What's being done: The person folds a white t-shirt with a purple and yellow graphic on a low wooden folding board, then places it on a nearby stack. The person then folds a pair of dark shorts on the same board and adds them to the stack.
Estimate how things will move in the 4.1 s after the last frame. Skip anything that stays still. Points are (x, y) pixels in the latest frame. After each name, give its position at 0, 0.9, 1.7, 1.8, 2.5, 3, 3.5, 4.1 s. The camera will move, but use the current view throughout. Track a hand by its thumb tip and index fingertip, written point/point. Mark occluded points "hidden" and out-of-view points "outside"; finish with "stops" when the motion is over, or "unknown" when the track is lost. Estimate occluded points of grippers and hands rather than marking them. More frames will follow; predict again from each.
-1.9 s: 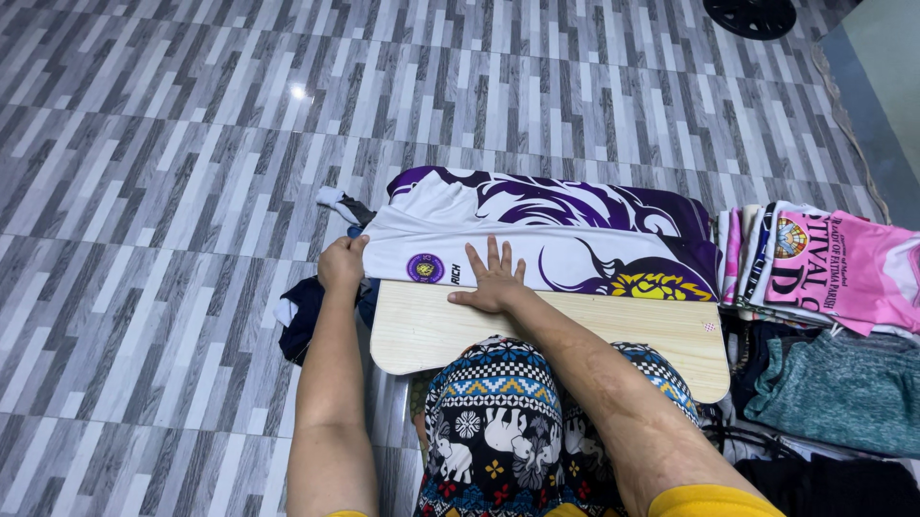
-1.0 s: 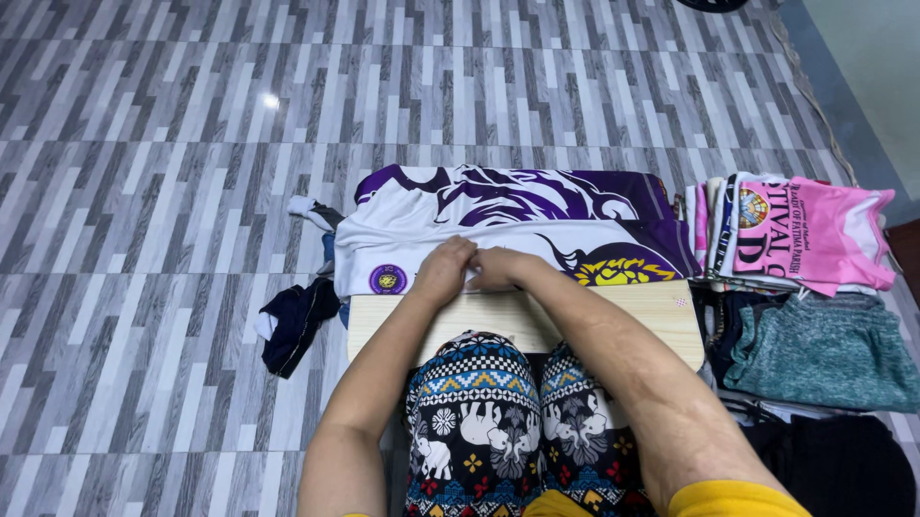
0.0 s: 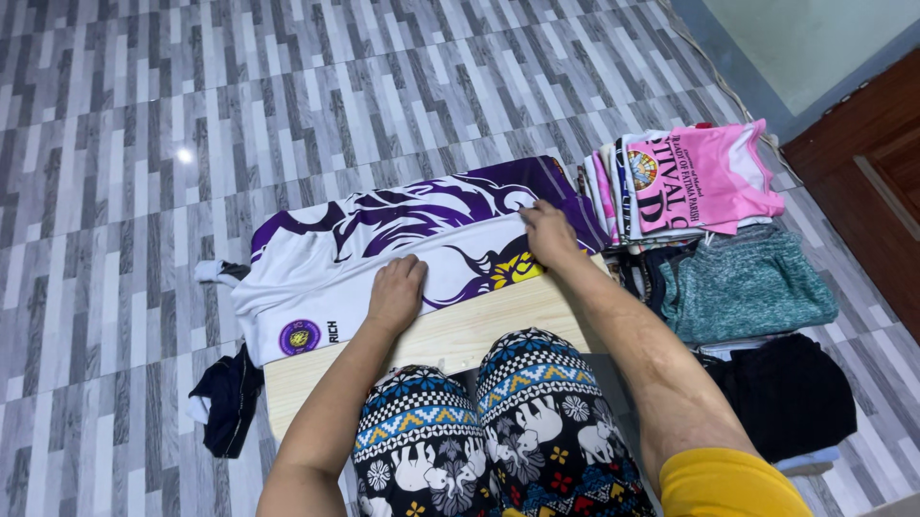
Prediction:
left hand: (420, 280)/(422, 266) (445, 255)/(434, 225) (426, 307)/(407, 265) (412, 314)/(396, 275) (301, 337)/(307, 323) (317, 356)/(320, 348) (338, 324)/(337, 319) (356, 321)/(347, 297)
right hand: (529, 228)/(522, 211) (532, 211)/(540, 181) (527, 253)/(543, 212) (530, 265)/(542, 220) (548, 267)/(554, 264) (575, 291)/(581, 287) (495, 270)/(495, 254) (367, 266)/(361, 251)

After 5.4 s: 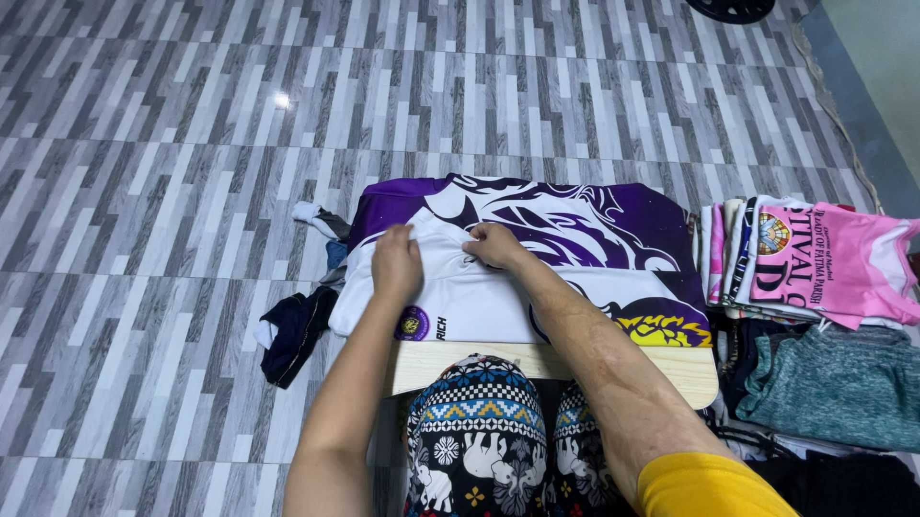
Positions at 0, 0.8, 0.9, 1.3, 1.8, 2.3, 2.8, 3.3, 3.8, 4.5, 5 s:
left hand: (413, 242)/(410, 227) (407, 211)/(408, 207) (405, 215)/(408, 209) (391, 251)/(395, 245) (384, 313)/(395, 306) (377, 265)/(372, 260) (455, 285)/(443, 254) (443, 292)/(415, 259) (364, 262)/(366, 259) (421, 239)/(424, 225) (467, 183)/(469, 173)
right hand: (464, 247)/(473, 240) (467, 247)/(470, 226) (468, 248)/(469, 229) (463, 259)/(459, 251) (483, 296)/(459, 293) (453, 317)/(447, 274) (444, 329)/(450, 272) unknown

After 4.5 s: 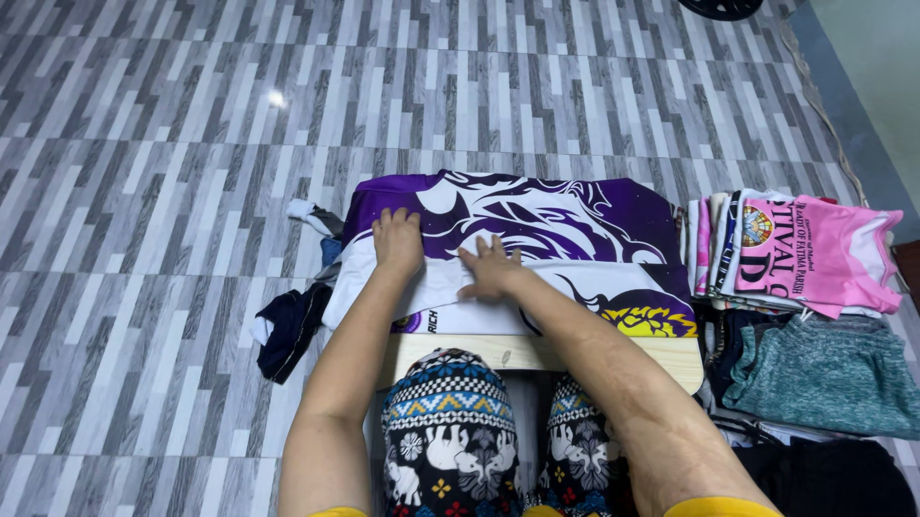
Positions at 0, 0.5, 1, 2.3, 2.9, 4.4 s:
left hand: (411, 230)/(414, 217) (457, 176)/(458, 166) (467, 198)/(469, 189) (392, 160)/(392, 161) (377, 177)/(385, 168) (483, 271)/(467, 234)
right hand: (459, 299)/(458, 248) (532, 244)/(537, 219) (538, 230)/(535, 200) (606, 204)/(623, 190) (635, 207)/(649, 194) (598, 290)/(611, 260)

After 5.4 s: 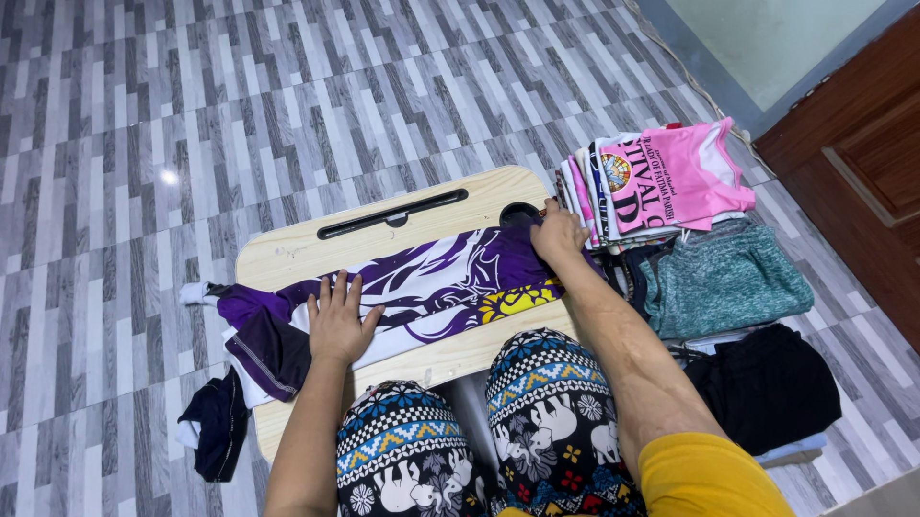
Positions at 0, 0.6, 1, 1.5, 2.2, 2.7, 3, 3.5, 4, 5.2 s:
right hand: (534, 229)/(550, 202) (543, 203)/(560, 207) (557, 198)/(561, 186) (552, 208)/(560, 191) (558, 253)/(578, 241) (571, 249)/(580, 235) (566, 256)/(584, 235) (576, 256)/(580, 232) (485, 277)/(489, 243) (494, 277)/(509, 240)

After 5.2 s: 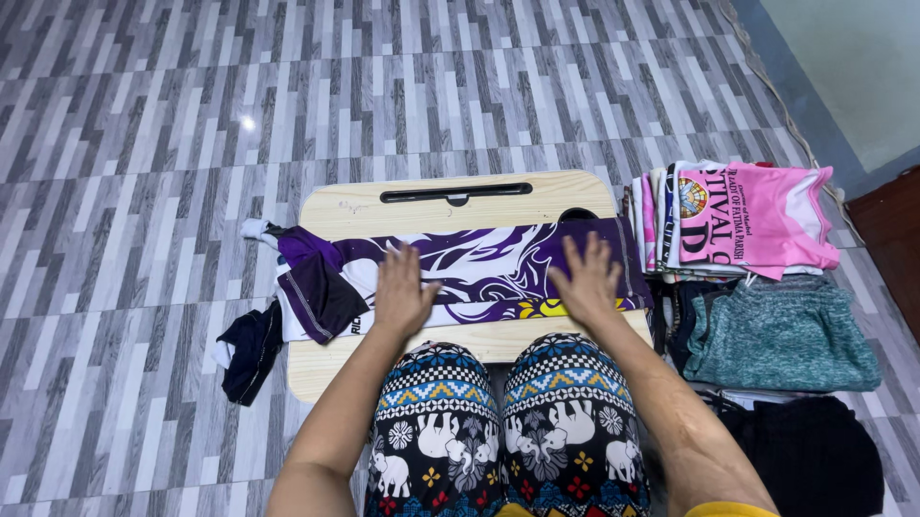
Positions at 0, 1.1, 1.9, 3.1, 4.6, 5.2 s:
left hand: (441, 279)/(412, 244) (466, 269)/(457, 243) (323, 233)/(305, 238) (291, 222)/(290, 230) (312, 290)/(321, 286) (333, 346)/(344, 347)
right hand: (547, 269)/(568, 236) (532, 263)/(544, 229) (402, 287)/(413, 243) (405, 315)/(416, 243) (392, 312)/(382, 308) (395, 337)/(399, 320)

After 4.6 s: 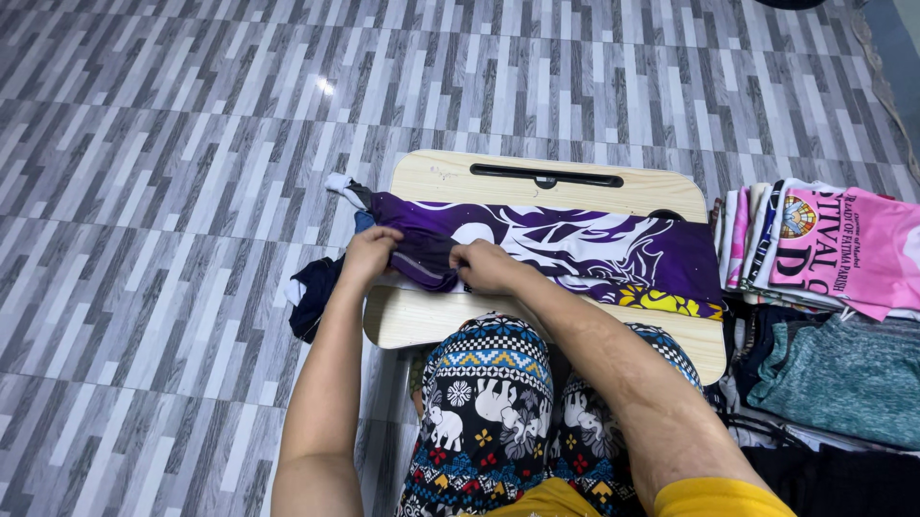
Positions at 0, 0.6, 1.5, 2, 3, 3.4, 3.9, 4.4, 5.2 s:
left hand: (393, 240)/(402, 238) (402, 297)/(412, 300) (411, 211)/(409, 194) (397, 220)/(394, 222) (429, 215)/(415, 198) (424, 207)/(418, 195) (387, 233)/(386, 226) (390, 210)/(368, 226) (391, 219)/(373, 215)
right hand: (465, 274)/(455, 268) (464, 297)/(469, 283) (482, 238)/(503, 239) (473, 279)/(481, 257) (480, 251)/(493, 240) (491, 242)/(496, 233) (453, 282)/(457, 236) (445, 296)/(456, 236) (443, 297)/(448, 241)

